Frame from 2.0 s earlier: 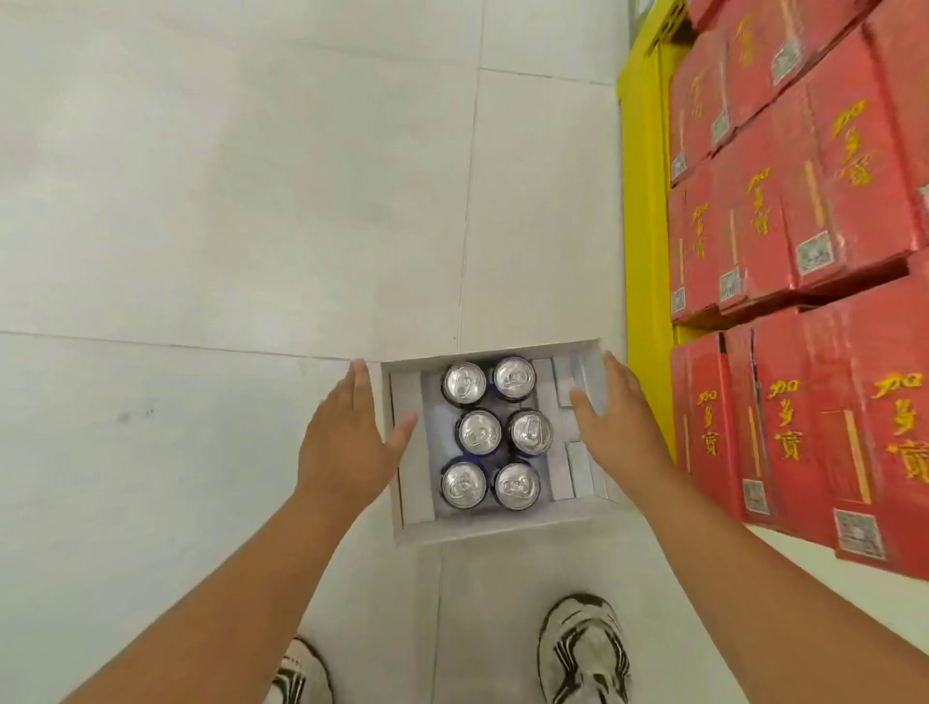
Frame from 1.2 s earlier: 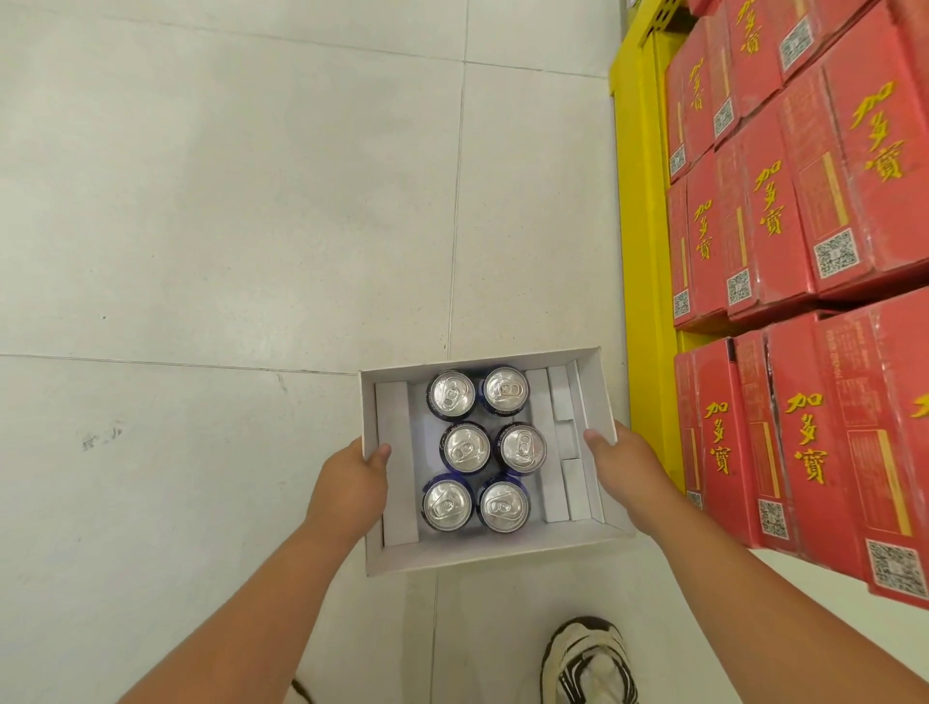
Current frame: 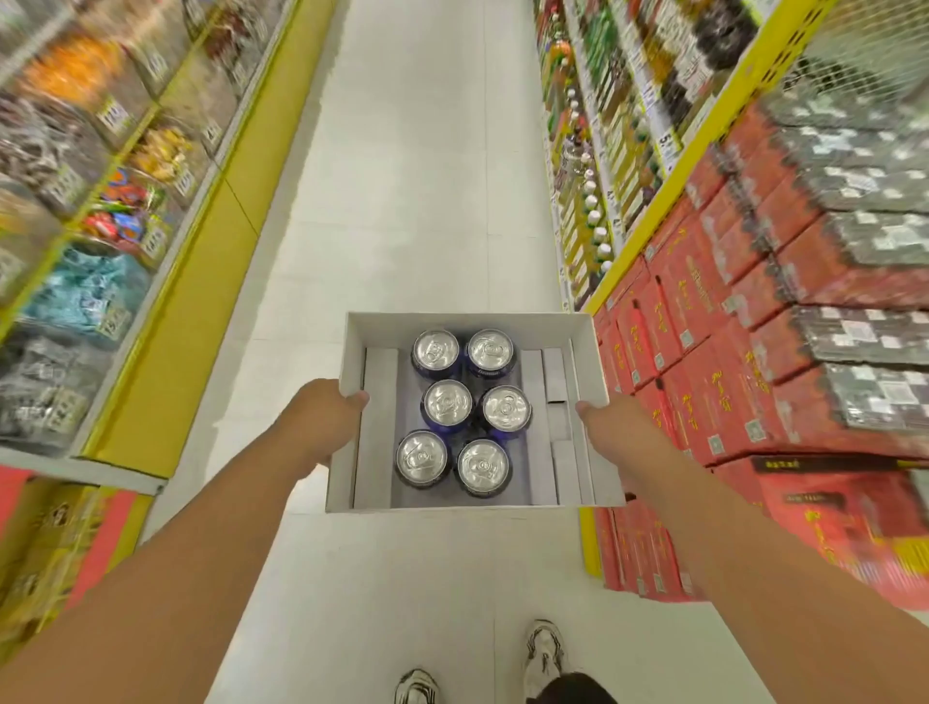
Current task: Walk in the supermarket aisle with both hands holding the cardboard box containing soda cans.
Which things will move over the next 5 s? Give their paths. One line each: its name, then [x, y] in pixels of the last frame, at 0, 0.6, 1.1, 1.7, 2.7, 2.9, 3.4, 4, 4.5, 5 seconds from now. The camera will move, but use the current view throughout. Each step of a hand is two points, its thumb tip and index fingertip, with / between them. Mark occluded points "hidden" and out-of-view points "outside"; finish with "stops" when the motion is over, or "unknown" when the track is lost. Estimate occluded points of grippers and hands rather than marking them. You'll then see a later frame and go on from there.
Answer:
white cardboard box: [472, 412] [467, 204] [441, 46] outside outside outside outside outside outside outside
blue Pepsi can: [436, 354] [435, 166] [418, 20] outside outside outside outside outside outside outside
blue Pepsi can: [489, 353] [480, 169] [455, 26] outside outside outside outside outside outside outside
blue Pepsi can: [447, 405] [444, 200] [422, 41] outside outside outside outside outside outside outside
blue Pepsi can: [505, 411] [494, 199] [459, 39] outside outside outside outside outside outside outside
blue Pepsi can: [421, 457] [428, 223] [405, 48] outside outside outside outside outside outside outside
blue Pepsi can: [483, 466] [478, 234] [444, 60] outside outside outside outside outside outside outside
left hand: [363, 391]/[365, 409] [374, 188]/[374, 205] [368, 29]/[366, 39] outside outside outside outside outside outside outside
right hand: [588, 401]/[609, 394] [557, 200]/[571, 208] [515, 57]/[537, 71] outside outside outside outside outside outside outside

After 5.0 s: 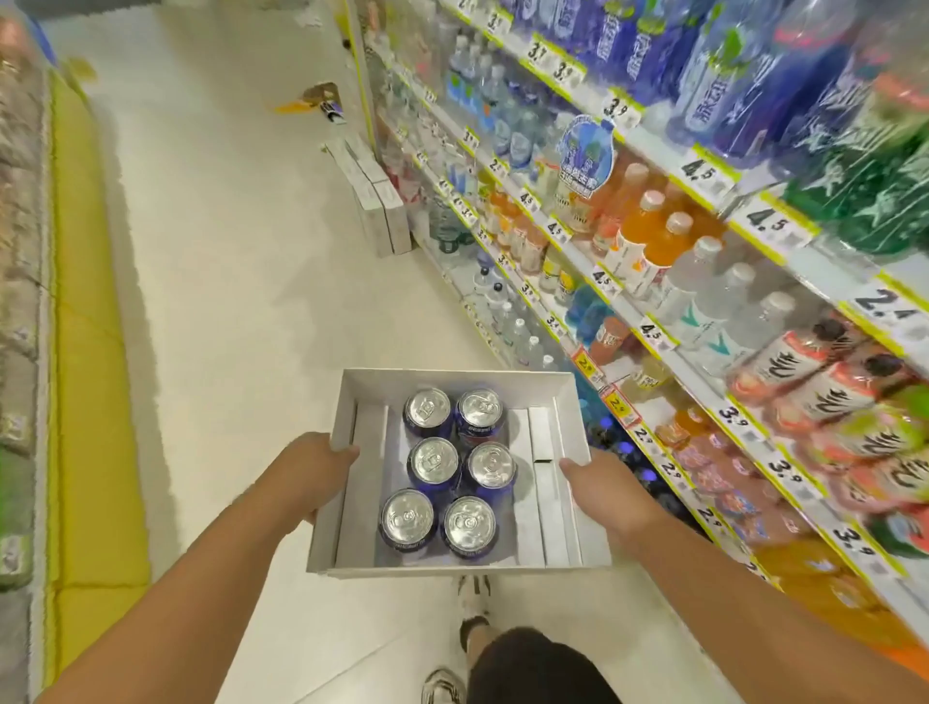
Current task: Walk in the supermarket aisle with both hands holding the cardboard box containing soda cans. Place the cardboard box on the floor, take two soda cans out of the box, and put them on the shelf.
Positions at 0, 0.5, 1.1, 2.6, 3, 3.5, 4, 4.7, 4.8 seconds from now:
white cardboard box: [459, 472] [450, 288] [448, 282] [481, 404] [480, 395] stops
blue Pepsi can: [427, 411] [438, 262] [462, 266] [494, 391] [491, 387] [495, 392] [495, 388] [501, 318] [509, 296]
blue Pepsi can: [480, 414] [475, 269] [482, 283] [503, 405] [500, 400] [502, 403] [503, 403] [512, 348] [520, 325]
blue Pepsi can: [433, 464] [433, 272] [442, 261] [478, 392] [475, 384] stops
blue Pepsi can: [489, 469] [473, 301] [462, 301] [488, 416] stops
blue Pepsi can: [408, 518] [409, 327] [415, 295] [463, 404] stops
blue Pepsi can: [469, 525] [450, 333] [433, 311] [470, 419] stops
left hand: [353, 445]/[356, 464] [383, 270]/[380, 285] [423, 255]/[418, 266] [473, 377]/[467, 380] [487, 376]/[488, 367] [492, 405]/[499, 391] [495, 399]/[498, 384] [499, 333]/[512, 314] [507, 312]/[518, 292]
right hand: [566, 459]/[563, 456] [531, 314]/[532, 326] [493, 323]/[496, 334] [505, 438]/[507, 440] [514, 417]/[526, 418] [493, 406]/[509, 406] [493, 402]/[511, 403] [505, 349]/[525, 349] [512, 328]/[535, 326]

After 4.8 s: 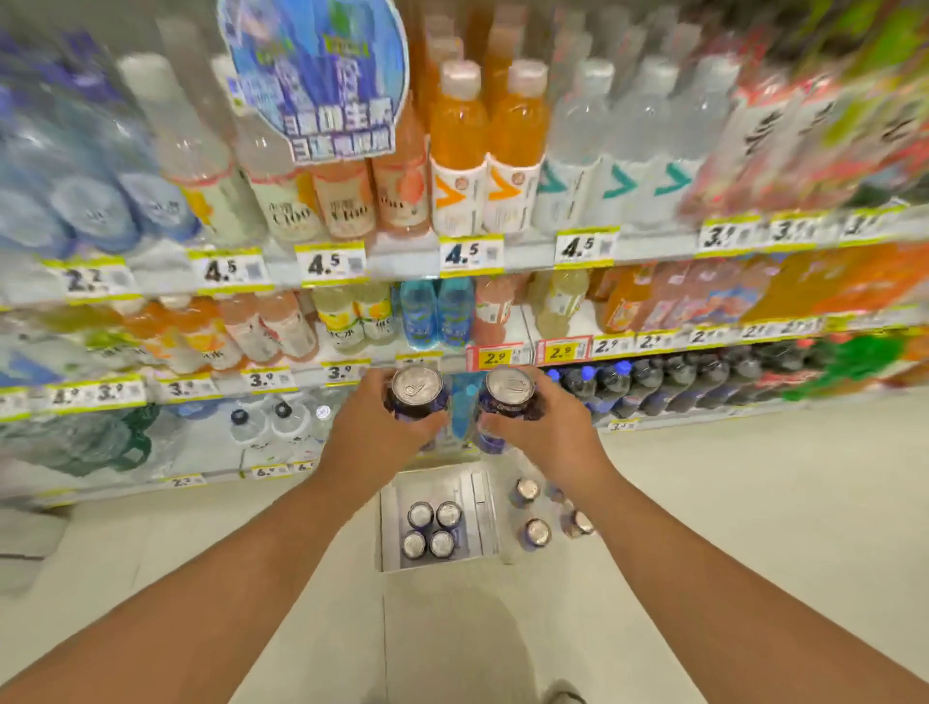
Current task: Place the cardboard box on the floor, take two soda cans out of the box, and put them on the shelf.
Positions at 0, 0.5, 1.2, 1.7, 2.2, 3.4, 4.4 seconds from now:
blue Pepsi can: [417, 396] outside hidden hidden hidden hidden hidden
blue Pepsi can: [505, 406] outside hidden hidden hidden outside outside
left hand: [447, 416]/[410, 378] outside unknown
right hand: [485, 424]/[498, 383] outside unknown

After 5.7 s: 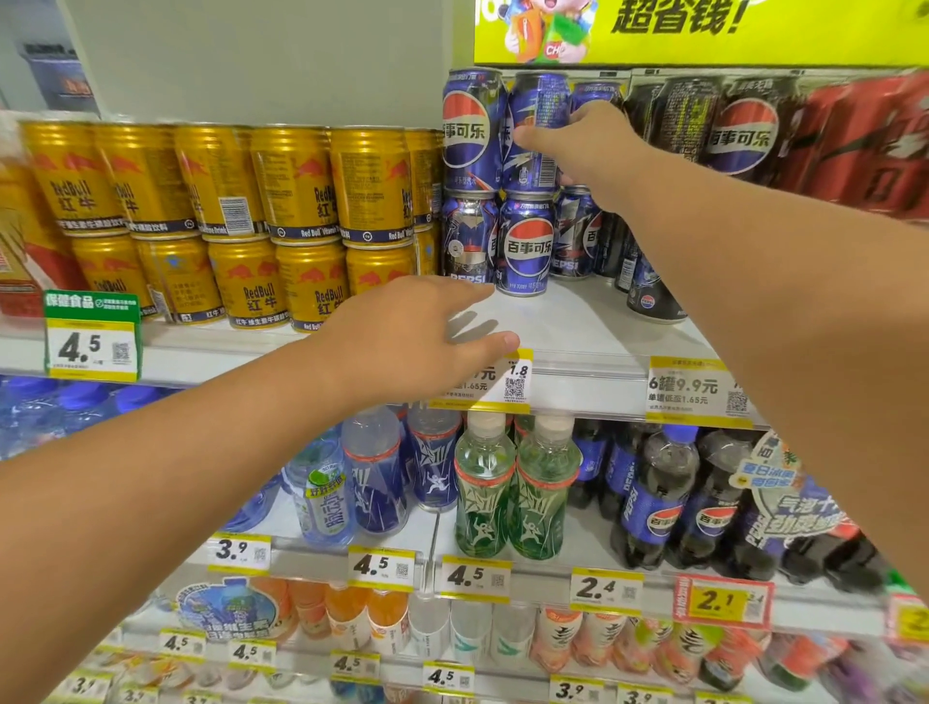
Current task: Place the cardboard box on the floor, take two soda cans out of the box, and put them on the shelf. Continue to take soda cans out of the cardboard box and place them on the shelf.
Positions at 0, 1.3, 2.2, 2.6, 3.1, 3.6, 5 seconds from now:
left hand: [518, 333]/[495, 276] [537, 368]/[499, 297] outside/[276, 599] outside outside outside outside
right hand: [513, 120]/[564, 124] [528, 319]/[543, 264] outside/[355, 601] outside outside outside outside

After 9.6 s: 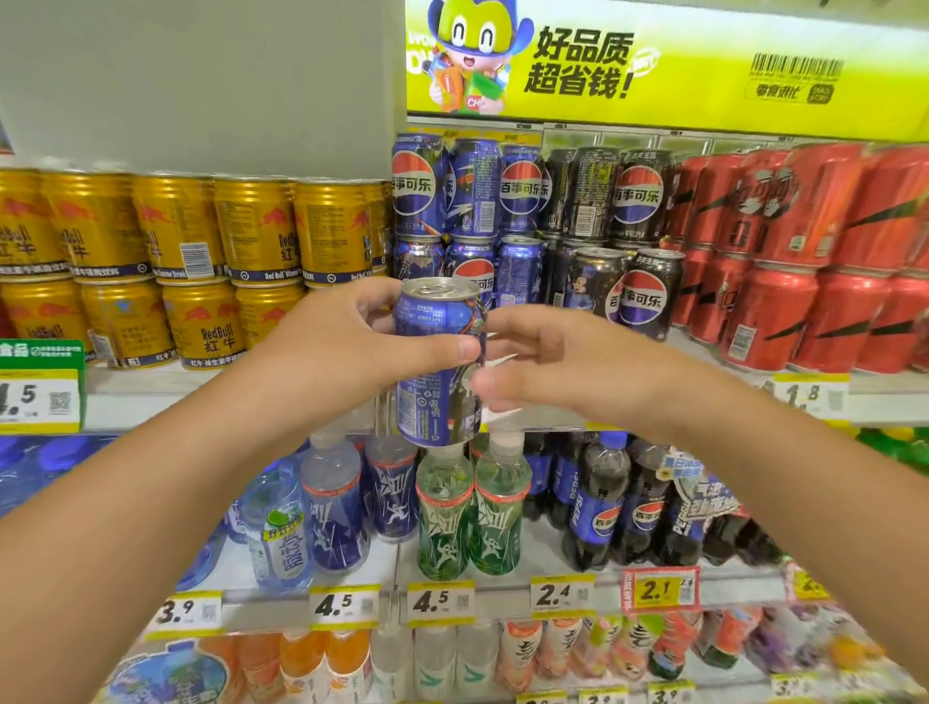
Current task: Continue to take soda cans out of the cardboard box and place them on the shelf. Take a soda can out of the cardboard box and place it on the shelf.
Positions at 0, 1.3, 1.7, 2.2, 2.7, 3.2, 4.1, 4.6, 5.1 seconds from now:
blue Pepsi can: [438, 361] [527, 189] [526, 188] [526, 198] [526, 198] hidden hidden hidden hidden
left hand: [478, 351]/[461, 305] [454, 403]/[451, 329] [449, 415]/[448, 330] [427, 436]/[423, 351] [417, 590]/[400, 493] outside outside outside outside
right hand: [468, 390]/[458, 349] [506, 182]/[544, 187] [504, 181]/[544, 167] [527, 237]/[544, 227] [461, 616]/[459, 514] outside outside outside outside

